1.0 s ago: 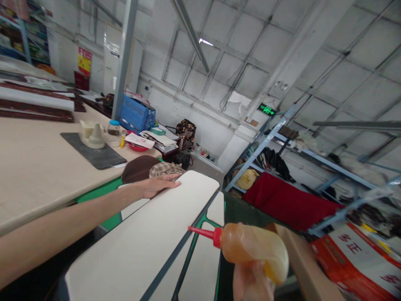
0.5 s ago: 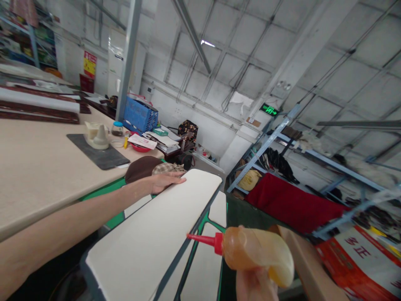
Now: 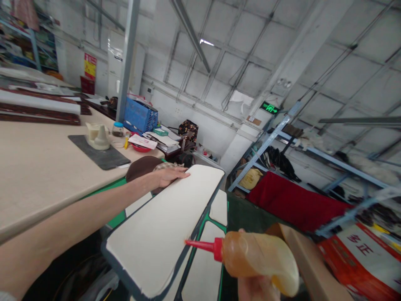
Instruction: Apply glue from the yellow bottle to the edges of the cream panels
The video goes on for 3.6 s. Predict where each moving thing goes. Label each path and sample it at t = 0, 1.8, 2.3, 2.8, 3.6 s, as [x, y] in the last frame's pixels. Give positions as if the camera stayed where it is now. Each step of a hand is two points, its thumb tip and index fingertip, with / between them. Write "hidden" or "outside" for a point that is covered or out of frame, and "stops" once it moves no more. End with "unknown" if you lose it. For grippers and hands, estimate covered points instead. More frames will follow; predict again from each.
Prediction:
yellow glue bottle with red nozzle: [256, 257] hidden hidden hidden [268, 244]
cream panel with dark border: [166, 226] hidden [174, 196] [185, 190] [177, 225]

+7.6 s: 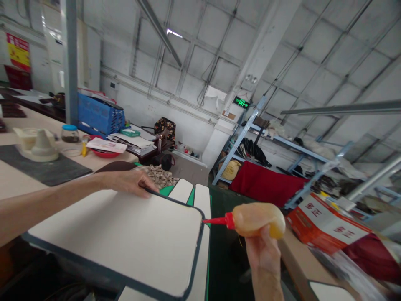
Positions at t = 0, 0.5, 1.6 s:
yellow glue bottle with red nozzle: [256, 220] [259, 228] [259, 243]
cream panel with dark border: [125, 237] [125, 245] [121, 244]
right hand: [265, 220]/[262, 209] [269, 231]/[264, 213] [272, 249]/[268, 224]

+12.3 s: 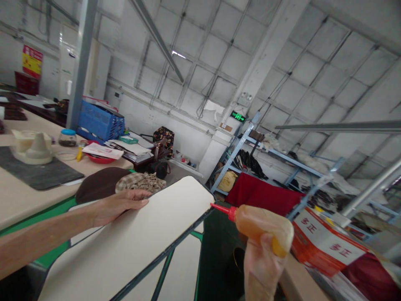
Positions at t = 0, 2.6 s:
yellow glue bottle with red nozzle: [261, 227] [218, 236]
cream panel with dark border: [132, 247] [133, 273]
left hand: [154, 202]/[156, 199] [147, 220]/[146, 215]
right hand: [262, 228]/[274, 223] [226, 243]/[233, 230]

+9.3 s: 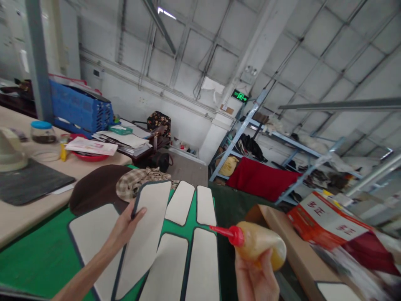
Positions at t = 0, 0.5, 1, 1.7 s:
yellow glue bottle with red nozzle: [258, 243] [307, 254] [316, 281] outside
cream panel with dark border: [143, 238] outside outside outside
left hand: [145, 206]/[144, 197] [191, 288]/[211, 277] outside outside
right hand: [268, 246]/[262, 235] [335, 263]/[303, 232] [339, 289]/[306, 230] outside/[348, 267]

